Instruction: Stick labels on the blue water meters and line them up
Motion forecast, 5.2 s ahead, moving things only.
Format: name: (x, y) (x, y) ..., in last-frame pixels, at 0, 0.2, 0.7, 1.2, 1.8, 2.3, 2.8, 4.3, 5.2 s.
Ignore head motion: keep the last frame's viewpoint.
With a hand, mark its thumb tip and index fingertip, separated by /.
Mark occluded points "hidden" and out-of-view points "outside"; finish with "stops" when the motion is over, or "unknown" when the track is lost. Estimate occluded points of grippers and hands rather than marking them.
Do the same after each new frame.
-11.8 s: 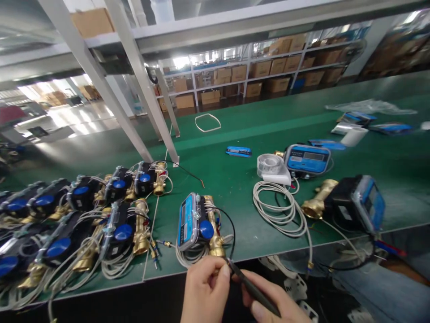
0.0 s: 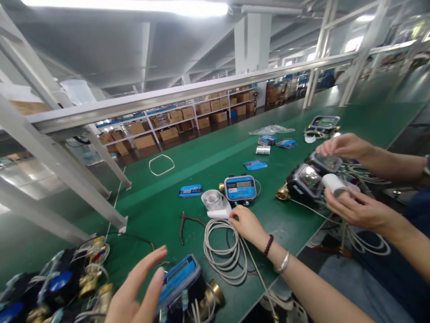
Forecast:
blue water meter with brass pipe: (183, 289) (183, 289) (183, 289) (183, 289) (183, 289) hidden hidden (172, 310) (176, 315)
small printed label sticker: hidden hidden hidden hidden hidden hidden hidden (200, 275) (180, 299)
left hand: (176, 262)/(173, 248) (204, 226)/(201, 220) (210, 196)/(205, 199) (214, 198)/(210, 198) (213, 193)/(212, 200) (226, 209)/(223, 208) (221, 198)/(216, 213) outside/(150, 298) outside/(155, 305)
right hand: (232, 217)/(231, 220) (228, 211)/(227, 214) (226, 206)/(224, 200) (228, 202)/(225, 193) (227, 209)/(223, 198) (226, 205)/(223, 201) (223, 208)/(222, 208) (203, 262)/(201, 245) (187, 281)/(185, 258)

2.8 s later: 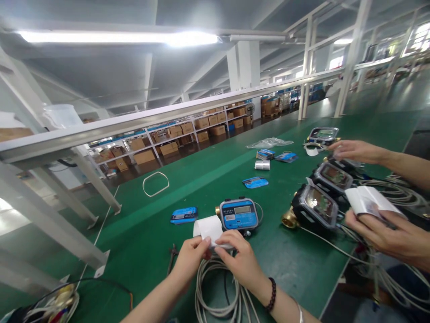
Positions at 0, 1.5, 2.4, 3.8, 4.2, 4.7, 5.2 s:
white roll of labels: (209, 231) (202, 246) stops
left hand: (213, 236)/(209, 255) outside outside outside outside outside outside
right hand: (217, 247)/(215, 247) outside/(181, 322) outside outside outside/(151, 317) outside outside

